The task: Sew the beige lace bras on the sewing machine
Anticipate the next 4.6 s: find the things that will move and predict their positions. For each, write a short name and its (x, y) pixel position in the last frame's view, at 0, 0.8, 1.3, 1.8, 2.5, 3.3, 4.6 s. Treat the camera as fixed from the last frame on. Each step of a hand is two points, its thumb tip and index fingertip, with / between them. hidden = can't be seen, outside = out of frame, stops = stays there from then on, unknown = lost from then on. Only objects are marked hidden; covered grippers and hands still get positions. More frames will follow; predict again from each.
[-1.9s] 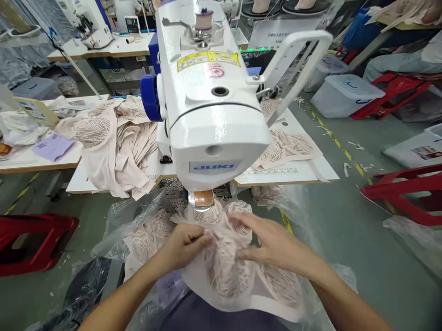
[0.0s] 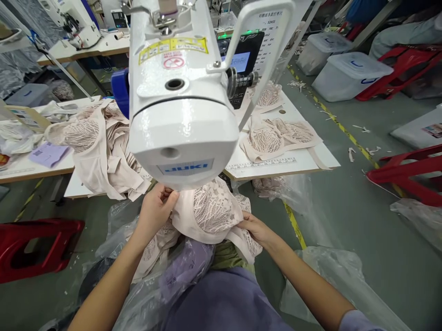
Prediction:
beige lace bra: (213, 213) (200, 215) (202, 211) (200, 210) (204, 208) (200, 218) (209, 214)
left hand: (175, 192)/(171, 198) (191, 200)/(176, 215) unknown
right hand: (234, 223)/(227, 223) (206, 201)/(218, 208) (201, 190)/(212, 192) (209, 191)/(205, 185) unknown

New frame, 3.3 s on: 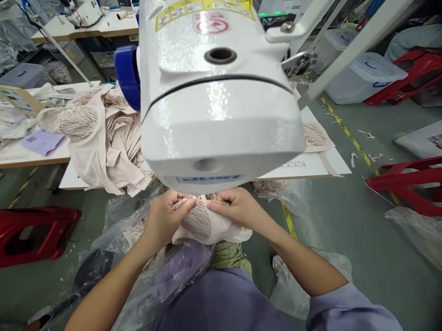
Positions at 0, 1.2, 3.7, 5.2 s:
beige lace bra: (206, 222) (213, 216) (228, 216) hidden
beige lace bra: hidden (148, 236) (202, 266) (213, 221)
left hand: (191, 201)/(189, 206) (207, 240)/(183, 199) (184, 233)/(184, 238) (184, 192)/(179, 199)
right hand: (207, 204)/(226, 213) (223, 196)/(237, 206) unknown

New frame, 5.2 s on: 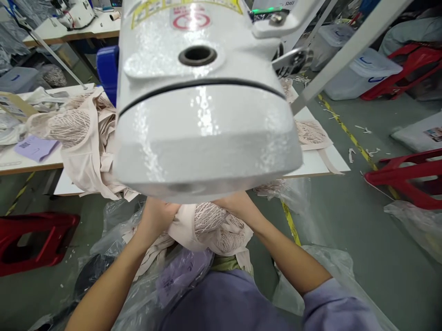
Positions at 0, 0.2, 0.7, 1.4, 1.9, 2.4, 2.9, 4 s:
beige lace bra: (211, 226) (202, 225) (208, 218) (221, 249) (202, 222) (203, 218) (197, 217) (218, 217)
left hand: (180, 197)/(174, 205) (176, 198)/(167, 207) (176, 196)/(164, 206) (231, 271)/(217, 260) (195, 207)/(169, 221) (183, 190)/(172, 197) (179, 189)/(164, 196) (183, 224)/(184, 211)
right hand: (202, 194)/(207, 195) (214, 225)/(202, 211) (232, 229)/(230, 235) (229, 269)/(217, 270) (207, 209)/(219, 216) unknown

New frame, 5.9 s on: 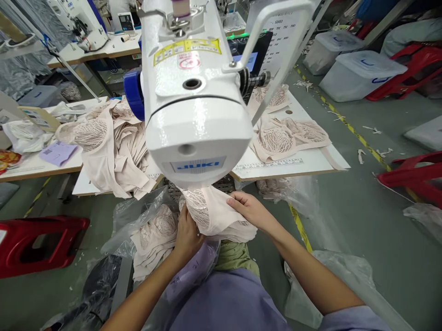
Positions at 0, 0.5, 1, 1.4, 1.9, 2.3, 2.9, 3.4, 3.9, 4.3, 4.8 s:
beige lace bra: (213, 213) (220, 207) (217, 218) (219, 214) (219, 214) (219, 214) (219, 214) hidden hidden hidden hidden
beige lace bra: (156, 232) (156, 232) (156, 232) (159, 237) (160, 237) (182, 257) (227, 263) (215, 223) (218, 219) (211, 217) (221, 218)
left hand: (205, 227)/(196, 204) (185, 217)/(191, 200) (183, 232)/(186, 227) (150, 238)/(147, 243) (150, 234)/(148, 243) (175, 231)/(173, 235) (226, 241)/(208, 253) (190, 193)/(173, 205) (188, 192)/(174, 200) (183, 191)/(167, 200) (180, 195)/(178, 193)
right hand: (226, 199)/(234, 209) (268, 203)/(280, 213) (214, 214)/(218, 204) (213, 219)/(217, 203) (177, 262)/(173, 242) (177, 268)/(198, 261) (229, 258)/(223, 230) (209, 191)/(223, 201) (211, 189)/(218, 194) (220, 234)/(218, 237) (246, 224)/(238, 232)

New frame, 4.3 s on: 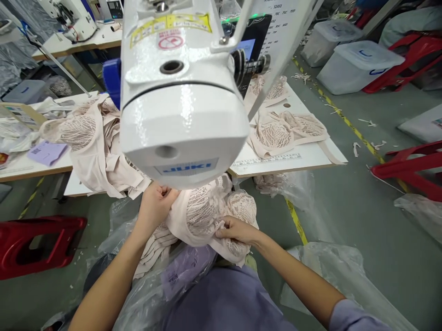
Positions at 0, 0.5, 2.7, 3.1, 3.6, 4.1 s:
beige lace bra: (207, 216) (217, 217) (201, 206) (207, 207) (236, 233) (209, 217)
left hand: (177, 191)/(160, 201) (174, 195)/(172, 194) unknown
right hand: (216, 233)/(215, 236) (243, 224)/(235, 231) (221, 184)/(212, 176) (233, 188)/(226, 188) (229, 222)/(232, 230) (198, 192)/(220, 198)

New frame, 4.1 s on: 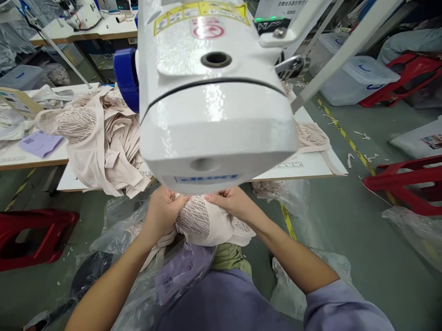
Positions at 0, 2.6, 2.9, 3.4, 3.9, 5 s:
beige lace bra: (209, 221) (218, 212) (218, 212) (218, 212) (218, 212) hidden
beige lace bra: (157, 246) (150, 234) (173, 263) (228, 280) (210, 245) (213, 222)
left hand: (187, 194)/(182, 202) (149, 237)/(143, 251) (171, 248)/(165, 258) (200, 241)/(185, 253) (200, 212)/(187, 222) (182, 194)/(173, 204)
right hand: (203, 196)/(224, 203) (199, 230)/(201, 212) (177, 280)/(185, 262) (234, 273)/(235, 250) (211, 217)/(207, 206) unknown

